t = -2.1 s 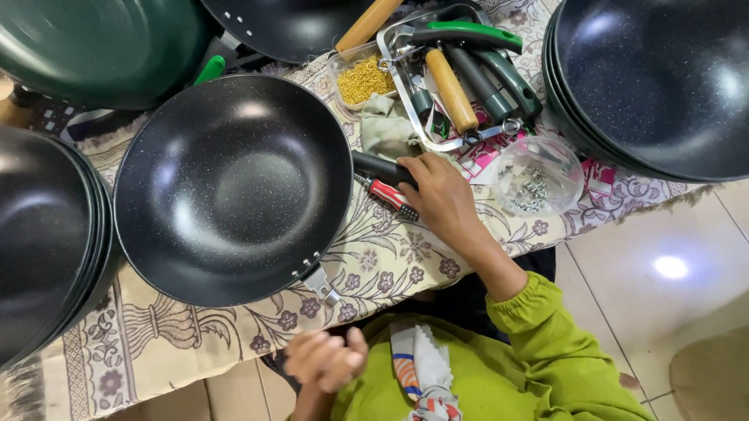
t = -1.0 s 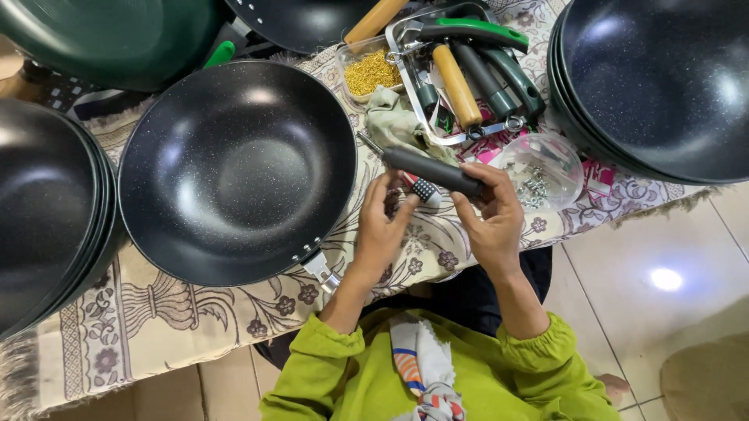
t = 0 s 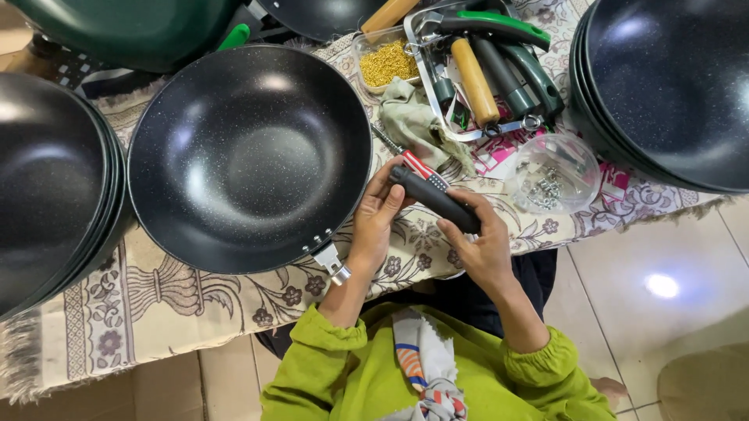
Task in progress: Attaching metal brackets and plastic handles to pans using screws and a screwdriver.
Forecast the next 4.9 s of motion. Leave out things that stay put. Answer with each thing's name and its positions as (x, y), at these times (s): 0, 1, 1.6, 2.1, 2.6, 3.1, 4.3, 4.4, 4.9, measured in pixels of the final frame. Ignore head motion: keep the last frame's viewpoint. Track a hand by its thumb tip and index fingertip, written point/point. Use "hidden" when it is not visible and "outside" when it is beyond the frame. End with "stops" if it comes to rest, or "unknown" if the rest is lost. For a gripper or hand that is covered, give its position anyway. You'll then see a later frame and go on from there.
dark grey cylindrical pan handle: (435, 200) (449, 189) (458, 257) (447, 260) (446, 266) (444, 267) (446, 265) stops
left hand: (401, 185)/(396, 157) (361, 247)/(366, 225) (371, 228)/(380, 206) (374, 228)/(380, 205) (373, 229)/(379, 206) (373, 229)/(379, 205) (362, 222)/(377, 206) stops
right hand: (440, 221)/(452, 189) (455, 205)/(468, 179) (463, 273)/(476, 249) (452, 277)/(468, 254) (447, 282)/(465, 260) (443, 283)/(462, 263) (453, 285)/(470, 259) stops

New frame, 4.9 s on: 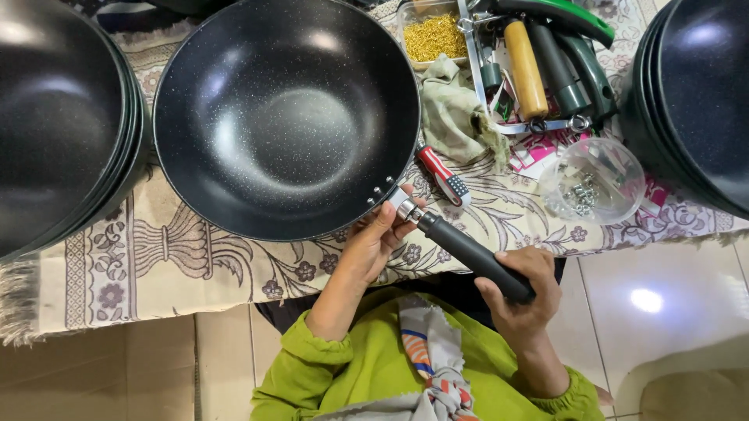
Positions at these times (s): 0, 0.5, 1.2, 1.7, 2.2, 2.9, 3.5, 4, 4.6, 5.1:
dark grey cylindrical pan handle: (477, 257) (476, 254) (472, 242) (475, 255) (469, 250) (440, 253) (437, 254) (427, 252) stops
left hand: (390, 205)/(409, 191) (387, 205)/(408, 188) (385, 204)/(407, 186) (386, 204)/(404, 186) (386, 205)/(406, 188) (377, 205)/(395, 184) (419, 256)/(433, 233) stops
right hand: (480, 282)/(504, 261) (480, 276)/(500, 256) (511, 256)/(489, 235) (479, 278)/(502, 252) (481, 271)/(495, 243) (457, 293)/(459, 256) (454, 295)/(457, 254) (491, 216)/(488, 198) (462, 96)/(483, 59) (489, 93)/(502, 68)

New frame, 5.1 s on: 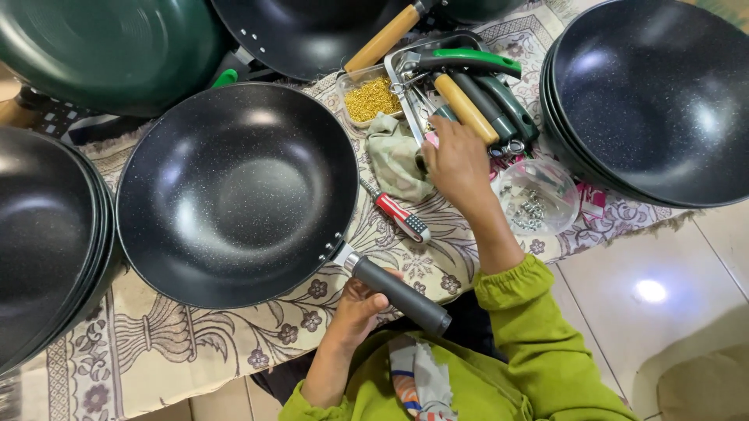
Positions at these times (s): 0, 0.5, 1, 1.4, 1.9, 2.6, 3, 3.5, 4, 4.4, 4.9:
green and black curved pan handle: (468, 60) (468, 60) (463, 58) (461, 45) (460, 47) (461, 50) (482, 53) (471, 111) (461, 119) (453, 124) (453, 124)
left hand: (387, 300)/(395, 274) (385, 300)/(394, 274) (382, 298)/(393, 273) (383, 297)/(393, 272) (384, 298)/(394, 274) (385, 298)/(397, 278) (385, 297)/(397, 277) (383, 300)/(394, 277) (377, 366)/(385, 358) (433, 42)/(436, 24) (440, 71)/(432, 52)
right hand: (422, 142)/(429, 119) (403, 80)/(395, 85) (411, 75)/(397, 76) (401, 85)/(418, 76) (399, 82)/(412, 78) (446, 67)/(437, 35) (467, 46)/(463, 33) (453, 112)/(448, 81) (395, 73)/(401, 62) (405, 90)/(405, 79) (408, 89)/(409, 97)

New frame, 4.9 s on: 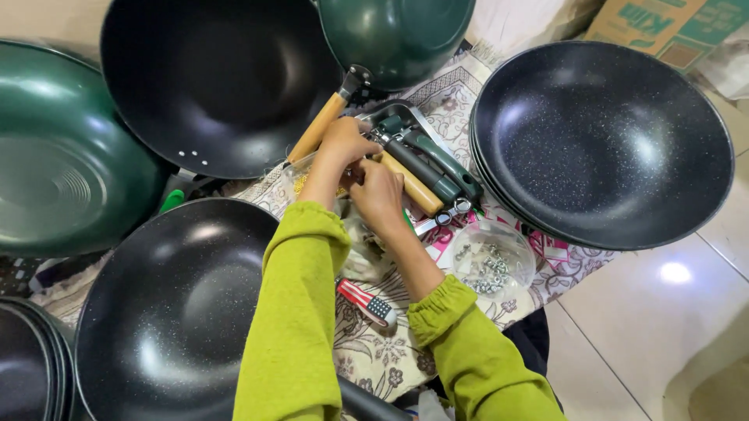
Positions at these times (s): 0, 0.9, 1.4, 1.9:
dark grey pan handle with metal end: (421, 171) (419, 163) (403, 134) (431, 170)
long metal bolt with dark green end cap: (386, 126) (382, 128) (363, 121) (343, 112)
left hand: (378, 148)/(370, 130) (358, 150)/(365, 137) (351, 147)/(353, 131) (332, 153)/(337, 135)
right hand: (346, 179)/(351, 184) (393, 157)/(410, 146) (390, 141)/(403, 122) (397, 162)/(413, 131)

